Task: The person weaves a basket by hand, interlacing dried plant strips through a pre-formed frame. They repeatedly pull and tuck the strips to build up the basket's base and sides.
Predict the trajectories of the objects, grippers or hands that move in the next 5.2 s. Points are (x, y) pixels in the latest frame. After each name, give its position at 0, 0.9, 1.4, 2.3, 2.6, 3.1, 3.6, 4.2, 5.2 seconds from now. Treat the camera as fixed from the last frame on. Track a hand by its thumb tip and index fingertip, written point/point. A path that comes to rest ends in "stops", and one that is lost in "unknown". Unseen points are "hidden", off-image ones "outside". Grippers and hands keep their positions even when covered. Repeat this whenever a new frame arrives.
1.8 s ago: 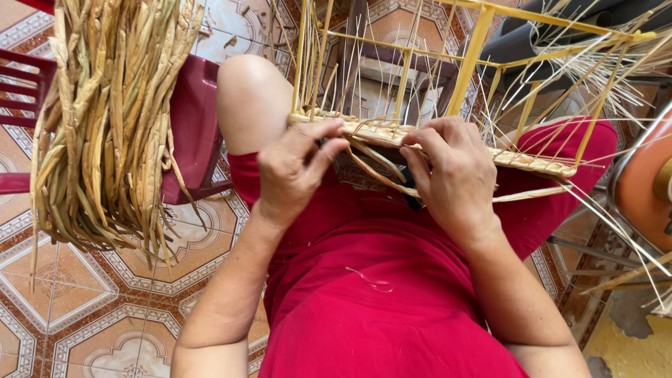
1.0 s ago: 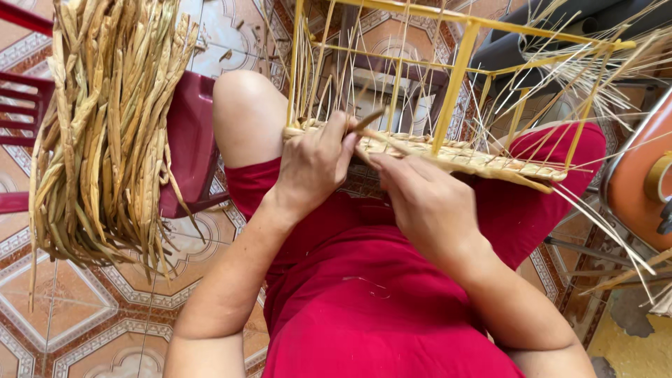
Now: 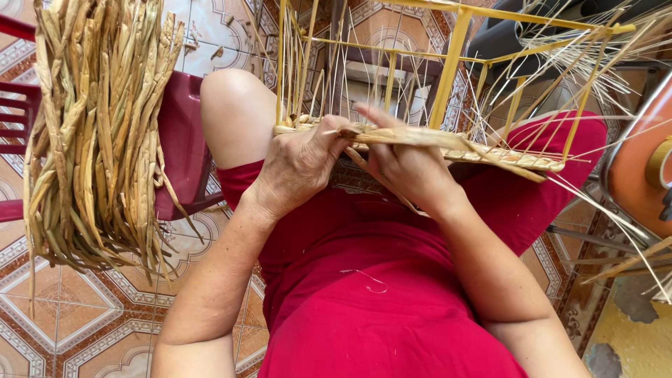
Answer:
dried plant strip: (441, 140) (498, 193) (463, 172) (515, 203) (514, 200) (423, 198) (402, 174) (487, 129) (419, 176)
short dried plant strip: (362, 163) (388, 187) (361, 172) (416, 95) (446, 145) (455, 145) (386, 153) (397, 158) hidden
left hand: (346, 135)/(344, 125) (360, 135)/(366, 127) (360, 126)/(356, 118) (371, 122)/(369, 121) (383, 136)/(381, 126) (384, 133)/(385, 124) (387, 129)/(377, 117) (387, 135)/(382, 131) (398, 149)/(398, 124)
right hand: (378, 142)/(371, 124) (383, 150)/(386, 142) (371, 203)/(380, 190) (405, 147)/(403, 124) (419, 144)/(424, 139) (436, 225)/(436, 207) (423, 196)/(430, 161) (411, 152)/(407, 138) (433, 156)/(443, 150)

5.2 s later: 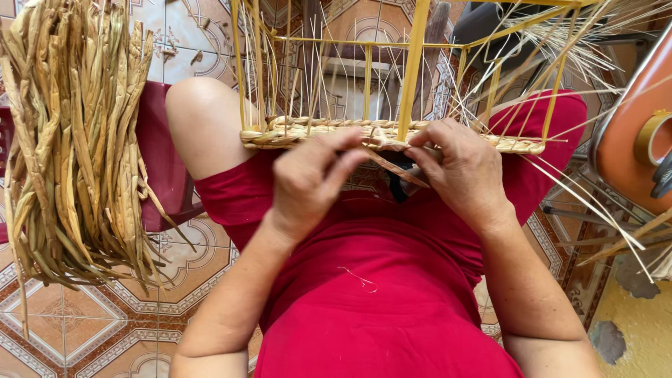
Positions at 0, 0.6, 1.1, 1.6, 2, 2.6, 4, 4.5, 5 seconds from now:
partly woven basket with yellow frame: (399, 79) (400, 79) (401, 83) (398, 78) (393, 77) (371, 88) (387, 86) (387, 86) (404, 76)
dried plant strip: (399, 170) (382, 161) (392, 160) (405, 159) (402, 155) (439, 183) (439, 183) (439, 183) (419, 166)
long dried plant strip: hidden hidden hidden hidden hidden hidden (193, 208) (498, 229) (579, 231)
left hand: (369, 146)/(365, 122) (364, 126)/(361, 113) (374, 148)/(372, 141) (383, 126)/(383, 124) (390, 124)/(385, 121) (124, 151)/(117, 151) (176, 234)/(194, 236) (337, 190)/(342, 174) (386, 138)/(384, 133)
right hand: (410, 149)/(419, 142) (409, 171)/(407, 161) (393, 141)/(397, 138) (411, 125)/(410, 120) (410, 145)/(428, 141) (485, 156)/(486, 152) (342, 226)/(327, 196) (585, 214)/(566, 193) (449, 190)/(457, 178)

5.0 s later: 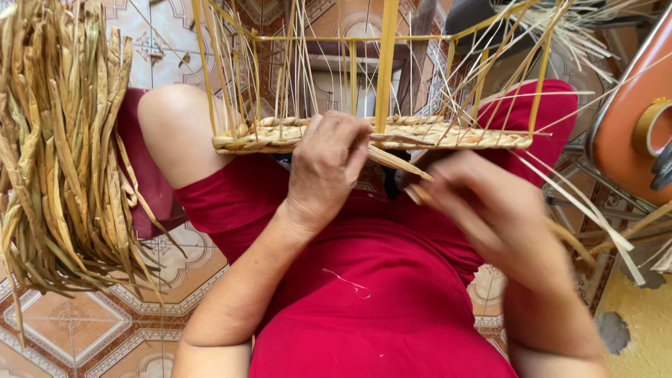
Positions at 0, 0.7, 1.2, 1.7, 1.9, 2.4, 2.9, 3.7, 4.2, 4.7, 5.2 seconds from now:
dried plant strip: (404, 165) (470, 166) (524, 167) (519, 179) (523, 174) (515, 180) (518, 180) (551, 209) (494, 223) (546, 206) (507, 216)
long dried plant strip: (562, 233) (549, 190) (549, 270) (449, 90) (371, 55) (387, 31) (395, 77) (567, 188) (560, 177) (600, 186) (598, 196)
left hand: (367, 139)/(363, 134) (356, 149)/(356, 146) (367, 139)/(364, 120) (376, 163)/(370, 155) (373, 140)/(367, 134) (378, 126)/(368, 130) (372, 123)/(370, 124) (368, 154)/(371, 124) (363, 151)/(382, 134) (388, 143)/(384, 131) (386, 150)/(386, 137)
right hand: (429, 193)/(435, 180) (369, 146)/(378, 136) (412, 179)/(412, 166) (385, 115)/(386, 85) (364, 90)/(381, 58) (381, 82)/(398, 31) (382, 95)/(410, 44) (466, 162)/(465, 162) (401, 180)/(422, 145) (436, 158)/(425, 144) (403, 119)/(409, 94)

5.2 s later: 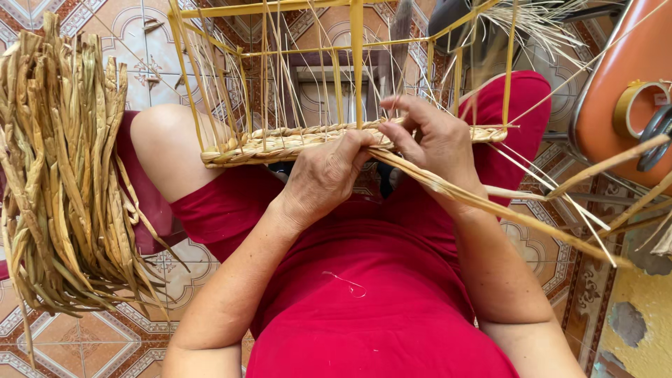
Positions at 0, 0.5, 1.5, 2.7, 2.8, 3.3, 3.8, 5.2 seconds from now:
dried plant strip: (494, 208) (501, 188) (492, 197) (422, 184) (419, 183) (408, 173) (506, 154) (392, 243)
long dried plant strip: (572, 181) (558, 194) (518, 197) (409, 51) (431, 66) (554, 199) (410, 166) (551, 187)
left hand: (370, 152)/(368, 139) (364, 145)/(362, 133) (380, 131)/(375, 126) (371, 133)/(371, 130) (376, 133)/(374, 131) (378, 143)/(366, 126) (392, 130)/(393, 115) (399, 143)/(398, 133)
right hand: (383, 121)/(387, 97) (409, 106)/(410, 105) (401, 200)/(403, 181) (412, 145)/(400, 147) (408, 145)/(408, 112) (419, 130)/(428, 130) (403, 175)/(401, 148) (429, 117)/(429, 108)

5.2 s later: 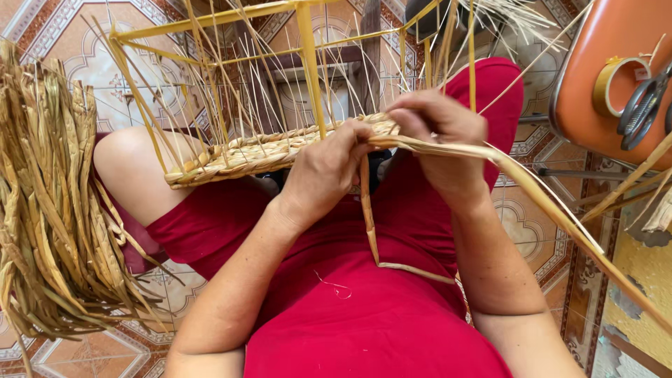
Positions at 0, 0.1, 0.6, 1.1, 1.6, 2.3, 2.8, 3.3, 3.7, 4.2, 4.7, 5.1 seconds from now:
dried plant strip: (373, 247) (376, 246) (410, 206) (410, 200) (416, 204) (418, 209) (419, 206) (418, 204) (410, 207) stops
long dried plant strip: (525, 178) (520, 177) (505, 115) (536, 142) (542, 191) (489, 201) (515, 188) (526, 186) (523, 191) (541, 135) (538, 158) (513, 186)
left hand: (371, 145)/(369, 135) (368, 140)/(366, 135) (376, 135)/(372, 129) (373, 131)/(373, 127) (378, 139)/(379, 125) (376, 136)/(370, 134) (381, 141)/(373, 140) (380, 143)/(374, 142) (374, 143)/(368, 142) (375, 143)/(368, 141) (377, 142)/(371, 138) (375, 136)/(372, 130)
right hand: (399, 116)/(397, 107) (452, 110)/(452, 104) (408, 153)/(400, 128) (401, 150)/(409, 117) (480, 143)/(473, 128) (456, 167)/(475, 128) (472, 96)/(467, 101) (422, 81)/(419, 87) (522, 2)/outside outside outside (487, 149)/(481, 150)

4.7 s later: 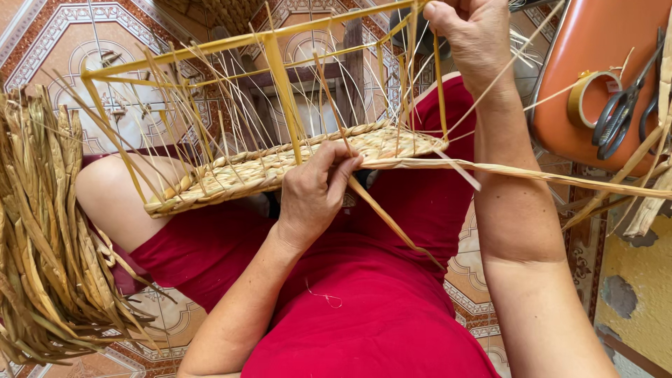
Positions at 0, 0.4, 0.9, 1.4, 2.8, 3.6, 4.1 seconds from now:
dried plant strip: (391, 223) (391, 221) (406, 187) (383, 186) (453, 141) (393, 239) (406, 237)
long dried plant strip: (514, 172) (491, 201) (488, 182) (448, 111) (409, 229) (501, 123) (433, 220)
left hand: (355, 159)/(350, 156) (353, 154)/(350, 148) (374, 167)/(369, 156) (357, 161)/(354, 154) (374, 148)/(377, 140) (365, 148)/(365, 141) (372, 152)/(372, 142)
right hand: (424, 2)/outside (470, 158)/(464, 159) (415, 178)/(405, 162) (394, 167)/(389, 157) (405, 181)/(391, 181) (393, 196)/(381, 183) (398, 156)/(391, 144)

